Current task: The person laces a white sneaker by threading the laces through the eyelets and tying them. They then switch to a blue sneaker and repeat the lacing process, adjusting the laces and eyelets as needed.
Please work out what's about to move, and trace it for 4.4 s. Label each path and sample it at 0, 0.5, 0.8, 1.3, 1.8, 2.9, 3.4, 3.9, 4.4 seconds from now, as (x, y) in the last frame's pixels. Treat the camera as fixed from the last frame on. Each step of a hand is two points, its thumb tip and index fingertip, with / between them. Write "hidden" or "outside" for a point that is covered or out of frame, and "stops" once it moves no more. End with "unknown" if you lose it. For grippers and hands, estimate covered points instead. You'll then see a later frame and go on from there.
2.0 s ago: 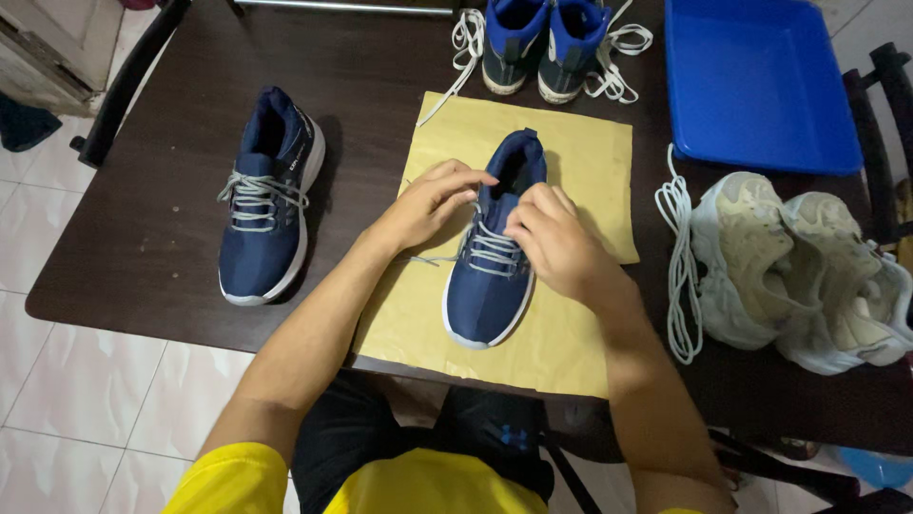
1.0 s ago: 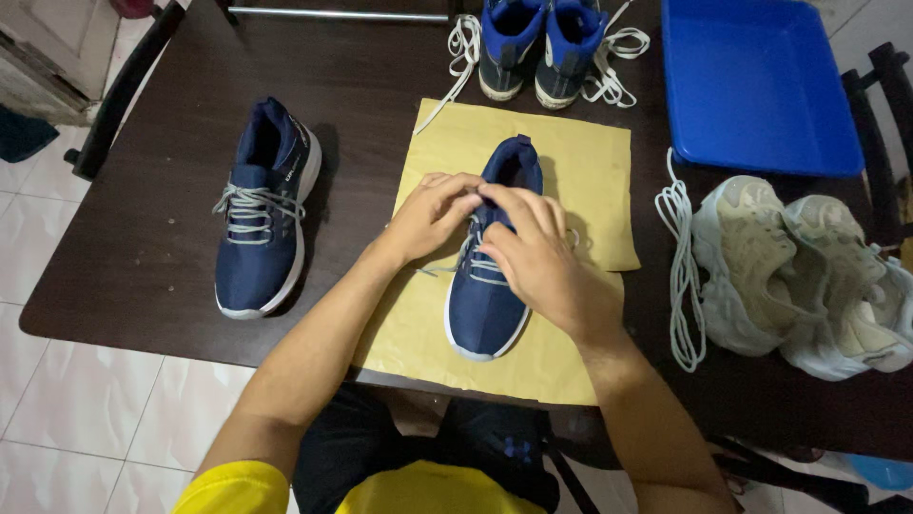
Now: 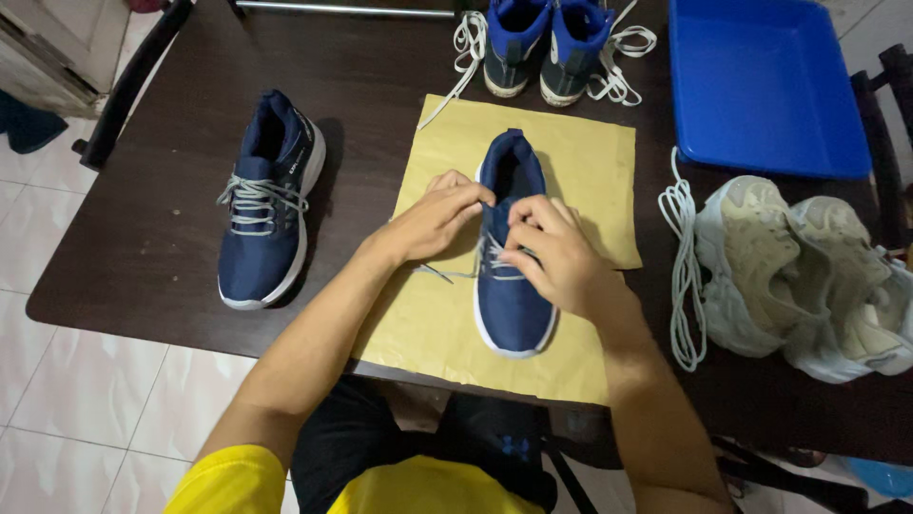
navy blue sneaker with white sole: (512, 243) (494, 239) stops
grey shoelace: (501, 258) (506, 253) (518, 249) (512, 254) (520, 244) (519, 252) (464, 254) (466, 255) (485, 250)
left hand: (481, 210)/(490, 204) (471, 190)/(470, 180) (504, 265)/(499, 252) (486, 266)/(498, 249) (521, 269)/(505, 246) (518, 262)/(505, 246) (354, 270)/(337, 256) (482, 209)/(487, 199) (480, 195)/(497, 191)
right hand: (503, 264)/(514, 253) (641, 167)/(652, 136) (531, 209)/(525, 199) (533, 203)/(529, 199) (532, 204)/(527, 199) (534, 205)/(529, 204) (533, 207)/(528, 204) (474, 261)/(481, 245) (522, 219)/(535, 217)

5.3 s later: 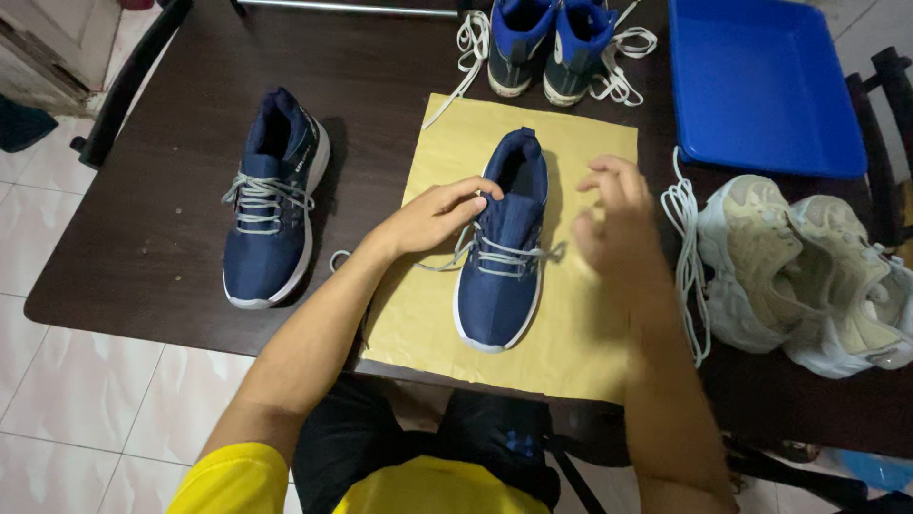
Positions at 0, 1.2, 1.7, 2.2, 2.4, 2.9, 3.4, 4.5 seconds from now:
navy blue sneaker with white sole: (505, 240) (499, 238) (479, 222) stops
grey shoelace: (502, 254) (519, 262) (493, 245) (502, 239) (473, 249) (481, 248) (490, 248) (492, 245)
left hand: (483, 204)/(497, 200) (456, 202)/(477, 195) (475, 224)/(475, 215) (476, 259)/(482, 245) (429, 263)/(429, 259) (465, 286)/(455, 274) (492, 272)/(472, 246) (486, 291)/(471, 272)
right hand: (577, 210)/(578, 191) (632, 312)/(628, 308) (540, 200)/(531, 171) (512, 188)/(513, 187) (514, 189)/(516, 190) (515, 188)/(519, 193) (516, 188)/(514, 191) (513, 221)/(512, 220)

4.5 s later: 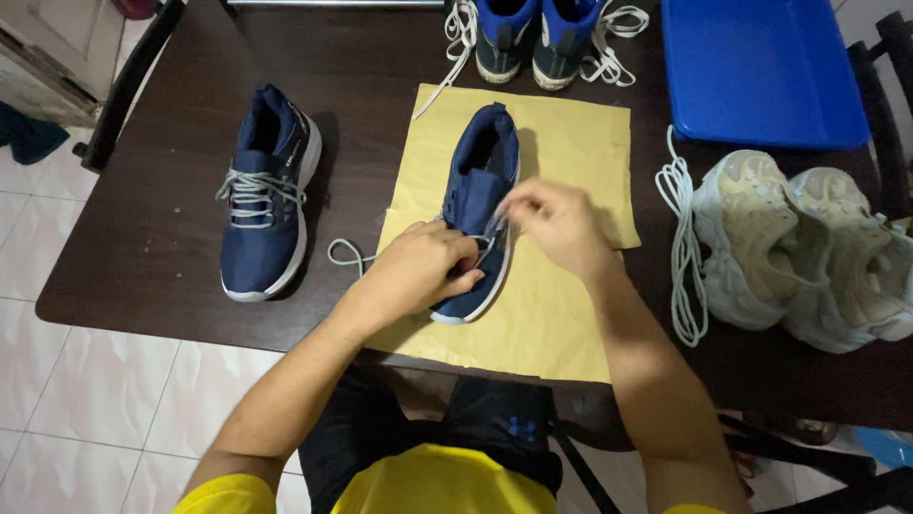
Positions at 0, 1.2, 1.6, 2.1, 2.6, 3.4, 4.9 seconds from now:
navy blue sneaker with white sole: (476, 214) (477, 213) (488, 220) (485, 216) (496, 217) (484, 218) (484, 221)
grey shoelace: (485, 236) (350, 262) (481, 250) (368, 261) (460, 242) (457, 228) (464, 240)
left hand: (481, 281)/(465, 263) (483, 262)/(470, 244) (474, 271)/(460, 256) (496, 262)/(478, 250) (377, 215)/(362, 213) (452, 143)/(443, 137) (472, 196)/(481, 179)
right hand: (507, 211)/(506, 210) (508, 193)/(507, 188) (519, 188)/(507, 179) (513, 190)/(509, 193) (532, 184)/(517, 177) (519, 185)/(512, 168) (515, 236)/(516, 231)

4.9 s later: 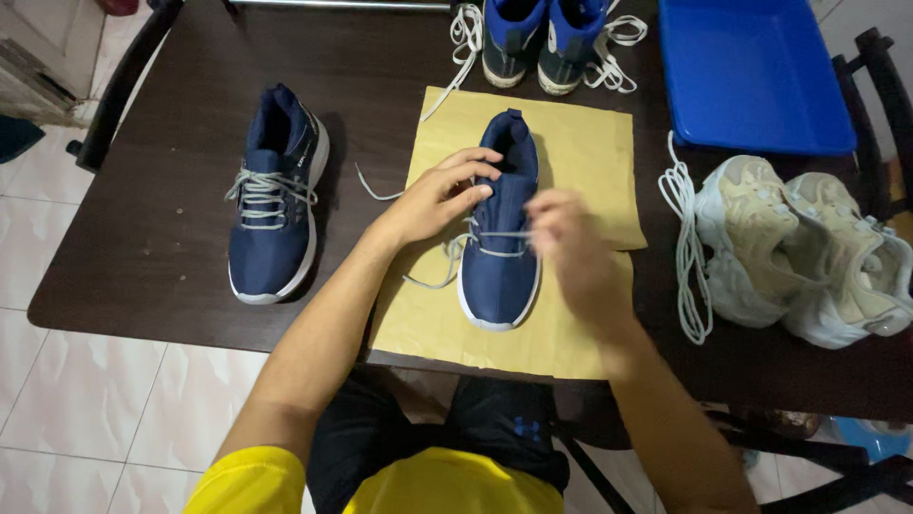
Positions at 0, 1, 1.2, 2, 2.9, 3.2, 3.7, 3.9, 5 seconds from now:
grey shoelace: (481, 238) (459, 209) (471, 236) (513, 235) (515, 250) (517, 250) (517, 259) (504, 268) (415, 260)
left hand: (487, 195)/(496, 179) (409, 123)/(405, 113) (442, 196)/(485, 169) (448, 195)/(481, 180) (483, 202)/(489, 180) (492, 209)/(498, 184) (494, 297)/(491, 287) (481, 281)/(467, 275) (526, 254)/(514, 240)
right hand: (532, 234)/(533, 230) (487, 241)/(496, 235) (501, 239)/(507, 241) (660, 205)/(650, 198) (584, 195)/(580, 200) (602, 164)/(595, 144) (532, 174)/(529, 173) stops

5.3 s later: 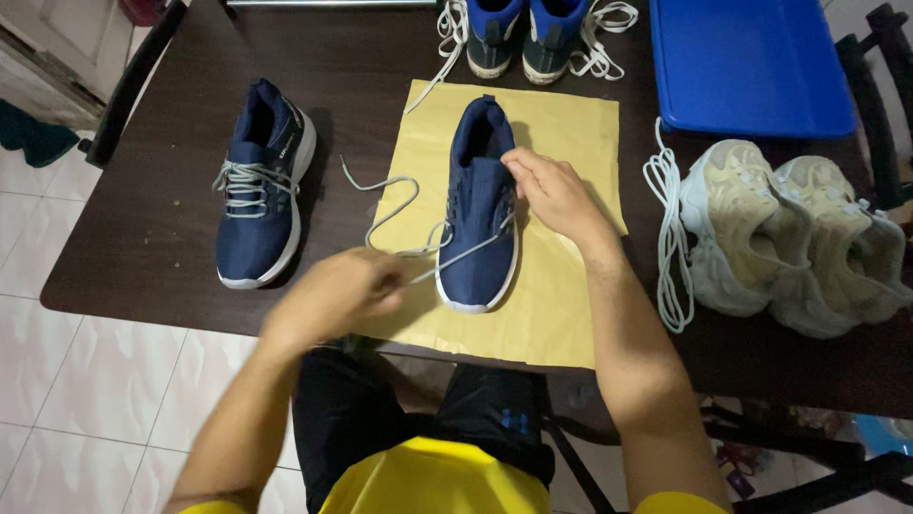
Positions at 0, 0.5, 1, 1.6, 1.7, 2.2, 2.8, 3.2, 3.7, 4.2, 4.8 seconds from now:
navy blue sneaker with white sole: (481, 206) (480, 205) (479, 204) (486, 188) (486, 188) (494, 187) (520, 171) (510, 193) (470, 209) stops
grey shoelace: (419, 254) (406, 250) (391, 228) (374, 178) (328, 188) (340, 189) (362, 207) (353, 210) (318, 224) (317, 197) (279, 220)
left hand: (396, 297)/(399, 272) (405, 250)/(393, 237) (400, 269)/(394, 268) (365, 196)/(356, 168) (432, 216)/(421, 201) (456, 222)/(438, 214) (366, 212)/(353, 204) (352, 220)/(367, 199) (353, 226)/(344, 220) (322, 192)/(332, 207) (303, 10)/(302, 27)
right hand: (512, 166)/(504, 163) (510, 166)/(503, 162) (509, 163)/(507, 159) (535, 152)/(533, 153) (534, 152)/(533, 153) (545, 151)/(542, 153) (576, 137)/(570, 144) (554, 153)/(550, 154) (477, 185)/(470, 165) (532, 147)/(513, 158) (331, 242)/(319, 238)

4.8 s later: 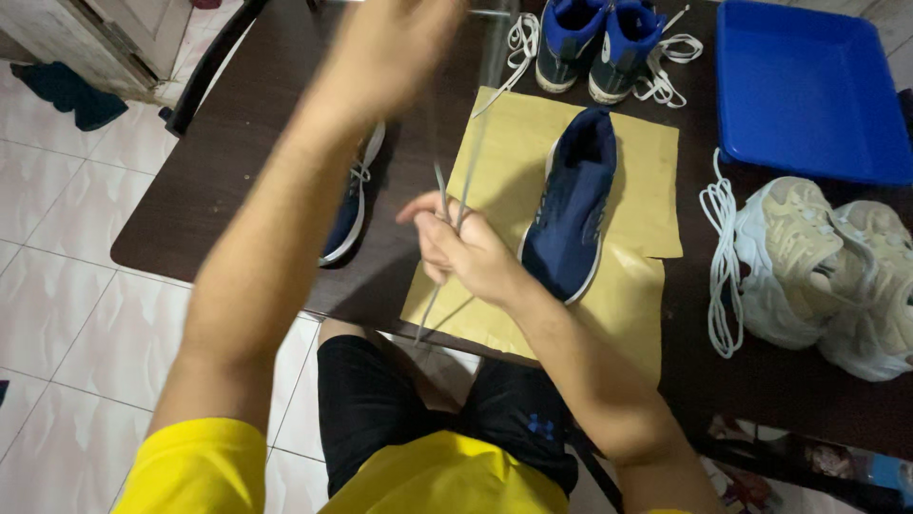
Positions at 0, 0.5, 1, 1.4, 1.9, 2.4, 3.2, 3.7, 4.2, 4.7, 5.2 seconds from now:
navy blue sneaker with white sole: (572, 206) (572, 206) (572, 206) (572, 206) (572, 206) (572, 206) (549, 210) (520, 188) (565, 172) (249, 131) (179, 175)
grey shoelace: (456, 186) (486, 219) (470, 173) (401, 184) (403, 190) (411, 186) stops
left hand: outside/(439, 14) (423, 237)/(421, 239) (422, 264)/(432, 268) (377, 267)/(360, 276) (391, 275)/(364, 275) (359, 203)/(334, 184) (445, 219)/(425, 166) (510, 252)/(478, 153) (547, 227)/(529, 137) (269, 226)/(215, 128) (173, 227)/(166, 183)
right hand: (425, 222)/(410, 217) (572, 129)/(549, 149) (526, 7)/(511, 36) (409, 78)/(402, 98) (407, 109)/(408, 124) (560, 164)/(573, 127) (564, 176)/(592, 159) (521, 180)/(570, 128) (535, 184)/(613, 113) (273, 178)/(303, 79) (185, 196)/(203, 119)

